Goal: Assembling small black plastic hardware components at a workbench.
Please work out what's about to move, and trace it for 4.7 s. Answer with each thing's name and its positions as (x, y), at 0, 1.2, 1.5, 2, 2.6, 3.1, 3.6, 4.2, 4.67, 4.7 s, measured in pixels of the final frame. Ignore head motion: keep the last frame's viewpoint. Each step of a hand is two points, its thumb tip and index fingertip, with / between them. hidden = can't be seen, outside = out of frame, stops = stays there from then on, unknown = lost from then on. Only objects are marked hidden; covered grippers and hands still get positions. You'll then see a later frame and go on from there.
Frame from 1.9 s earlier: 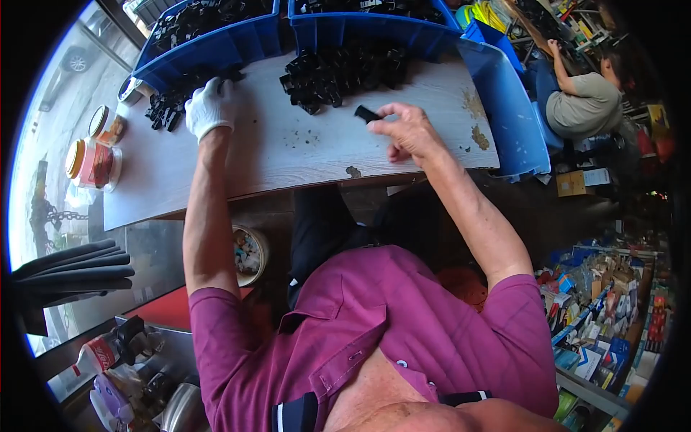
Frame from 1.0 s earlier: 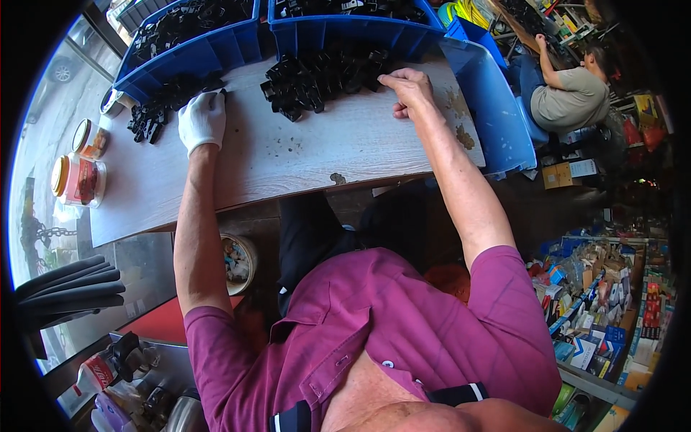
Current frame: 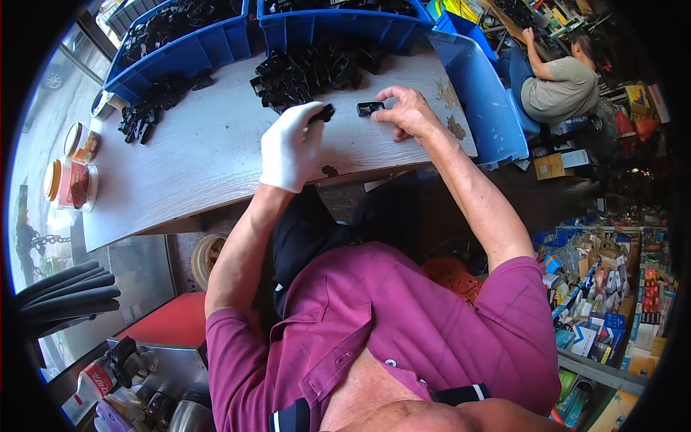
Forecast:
black plastic clip: (369, 108) (379, 114) (372, 120) (449, 86) hidden hidden hidden hidden hidden hidden
black plastic lever insert: (202, 83) (202, 83) (202, 83) hidden hidden (226, 116) stops
left hand: (320, 123)/(321, 106) (360, 136)/(367, 112) (353, 136)/(360, 113) (204, 89)/(209, 77) (219, 93)/(226, 86) (222, 122)/(225, 114) stops
right hand: (375, 115)/(380, 101) (372, 124)/(369, 111) (374, 126)/(373, 113) (449, 75)/(453, 77) (370, 54)/(383, 49) (380, 59)/(387, 57) (367, 62)/(376, 49) (376, 75)/(384, 66) (376, 79)/(380, 73) (376, 80)/(380, 74)

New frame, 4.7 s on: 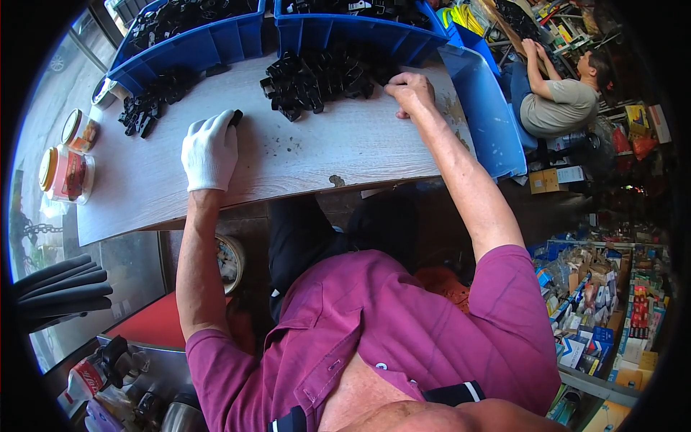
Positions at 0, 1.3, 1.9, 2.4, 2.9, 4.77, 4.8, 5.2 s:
black plastic lever insert: (235, 118) (281, 123) (336, 121) hidden hidden hidden hidden hidden
black plastic clip: hidden (380, 103) (350, 124) (340, 130) hidden hidden hidden hidden
black plastic clip: hidden (401, 88) (401, 88) (401, 88) (401, 88) (385, 112) stops
black plastic lever insert: (216, 70) (216, 70) (216, 70) (216, 70) hidden (256, 99) (256, 99) hidden
left hand: (229, 125)/(231, 113) (276, 132)/(269, 113) (325, 126)/(329, 110) (323, 148)/(330, 127) (210, 78)/(216, 66) (243, 99)/(251, 87) (244, 99)/(252, 88) (274, 120)/(264, 120)
right hand: (385, 89)/(389, 83) (379, 108)/(389, 106) (332, 132)/(331, 119) (335, 140)/(331, 127) (410, 102)/(414, 101) (384, 119)/(390, 113) stops

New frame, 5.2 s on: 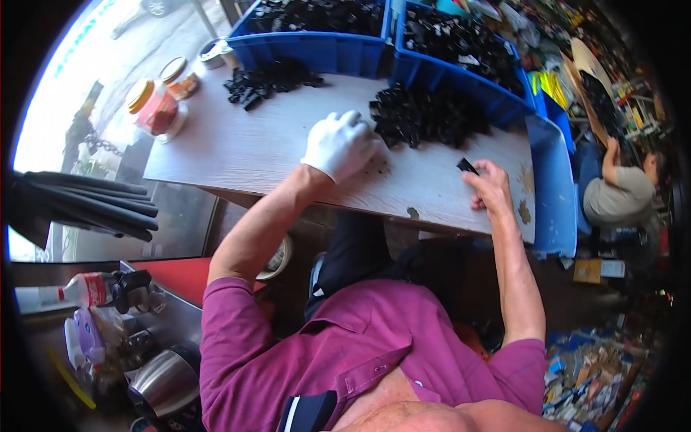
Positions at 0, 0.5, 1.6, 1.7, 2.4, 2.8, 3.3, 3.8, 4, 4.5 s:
black plastic clip: (468, 167) (456, 170) (457, 177) (458, 177) (521, 169) hidden hidden hidden hidden hidden
black plastic lever insert: hidden hidden hidden hidden (322, 85) (338, 89) (333, 86) (405, 155) (434, 168) hidden
black plastic clip: hidden hidden hidden hidden hidden hidden (456, 147) (455, 170) (442, 186) (448, 181)
left hand: (371, 140)/(362, 137) (331, 141)/(337, 133) (438, 182)/(450, 174) (438, 183)/(450, 174) (312, 94)/(321, 82) (331, 95)/(336, 85) (329, 91)/(331, 79) (396, 165)/(403, 148) (420, 171)/(430, 159) (432, 179)/(446, 172)
right hand: (464, 172)/(471, 167) (454, 176)/(458, 167) (448, 181)/(449, 169) (448, 182)/(449, 169) (514, 154)/(517, 157) (443, 129)/(451, 139) (456, 143)/(457, 143) (455, 168)/(453, 162) (442, 176)/(442, 170) (443, 187)/(443, 173)

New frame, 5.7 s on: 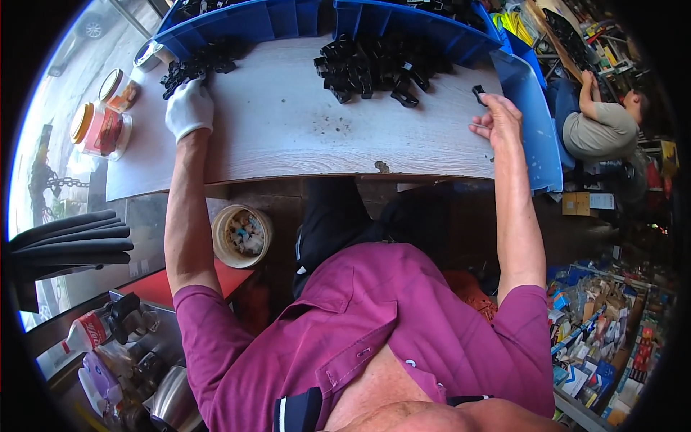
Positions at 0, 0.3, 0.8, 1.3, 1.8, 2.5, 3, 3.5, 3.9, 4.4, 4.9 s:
black plastic clip: (479, 95) (506, 111) (506, 111) (506, 111) (506, 111) (506, 111) hidden hidden hidden hidden hidden
black plastic lever insert: hidden hidden (256, 99) (331, 106) (401, 121) hidden hidden hidden hidden hidden hidden
black plastic clip: (404, 97) (404, 97) (407, 98) (403, 113) (406, 125) (414, 120) (502, 99) (503, 90) stops
black plastic clip: hidden hidden hidden (404, 99) (404, 99) (404, 99) (404, 99) (403, 99) (402, 99) (401, 104) (389, 112)
black plastic lever insert: hidden hidden hidden hidden hidden hidden hidden (243, 73) (265, 93) (291, 106) (316, 113)
left hand: (204, 85)/(202, 84) (245, 77)/(240, 84) (242, 93)/(261, 76) (330, 114)/(331, 99) (388, 121)/(402, 113) (348, 120)/(362, 102) (229, 71)/(228, 63) (243, 74)/(237, 71) (276, 95)/(261, 93) (298, 107)/(287, 94) (312, 121)/(311, 109)
right hand: (478, 95)/(482, 95) (439, 99)/(445, 95) (410, 105)/(421, 96) (407, 125)/(414, 116) (407, 132)/(407, 124) (417, 131)/(423, 123) (491, 104)/(493, 106) (402, 111)/(413, 101) (403, 110)/(414, 103) (402, 112)/(412, 107) (393, 123)/(401, 115)

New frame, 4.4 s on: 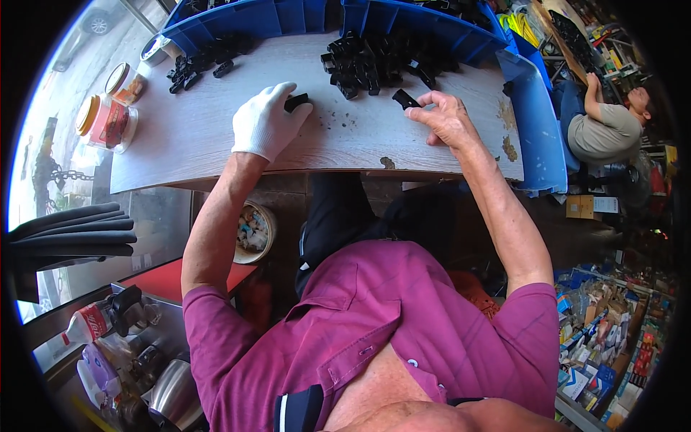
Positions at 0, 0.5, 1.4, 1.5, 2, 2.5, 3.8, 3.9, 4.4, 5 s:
black plastic clip: (406, 100) (393, 109) (403, 118) (405, 119) (402, 110) (466, 106) hidden hidden hidden hidden
black plastic lever insert: (296, 102) (321, 109) hidden hidden hidden hidden hidden hidden hidden hidden
black plastic clip: hidden hidden hidden hidden hidden (349, 85) (374, 95) (391, 103) (392, 101) (386, 105)
left hand: (303, 103)/(291, 90) (316, 117)/(316, 105) (383, 126)/(397, 112) (385, 131)/(396, 117) (354, 102)/(346, 94) (355, 94)/(344, 96) (373, 83)/(371, 92) (388, 89)/(387, 101) (389, 101)/(388, 98) (231, 69)/(228, 58)
right hand: (406, 109)/(416, 104) (397, 120)/(405, 112) (402, 128)/(398, 116) (402, 128)/(397, 117) (404, 120)/(411, 113) (484, 99)/(486, 101) (401, 103)/(406, 91) (398, 105)/(401, 96) (395, 104)/(399, 99) (387, 115)/(394, 102)

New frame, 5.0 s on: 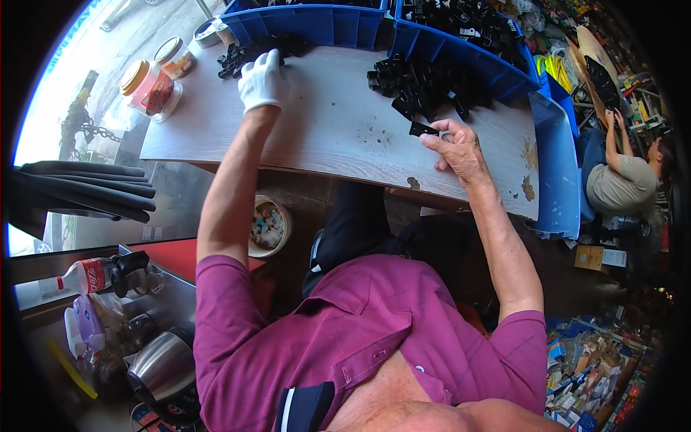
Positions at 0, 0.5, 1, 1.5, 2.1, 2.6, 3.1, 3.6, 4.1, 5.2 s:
black plastic clip: (423, 130) (418, 130) (424, 135) (430, 135) (423, 137) (520, 137) hidden hidden hidden hidden
black plastic lever insert: (281, 62) (398, 113) hidden hidden hidden hidden hidden hidden hidden hidden
black plastic lever insert: hidden hidden hidden hidden hidden hidden (334, 72) (418, 126) hidden hidden
black plastic clip: hidden hidden hidden hidden hidden (461, 109) (458, 110) (455, 134) (463, 145) (456, 144)
left hand: (285, 66)/(284, 54) (385, 118)/(395, 105) (413, 135)/(428, 125) (414, 139)/(426, 132) (399, 125)/(407, 113) (318, 58)/(322, 52) (331, 76)/(334, 66) (411, 135)/(419, 118) (450, 143)/(460, 135) (402, 125)/(417, 113)
right hand: (423, 139)/(431, 128) (419, 140)/(426, 130) (423, 141)/(426, 129) (422, 143)/(424, 130) (424, 144)/(430, 134) (513, 131)/(518, 135) (462, 117)/(468, 116) (456, 140)/(465, 129) (457, 147)/(455, 138) (457, 153)/(460, 143)

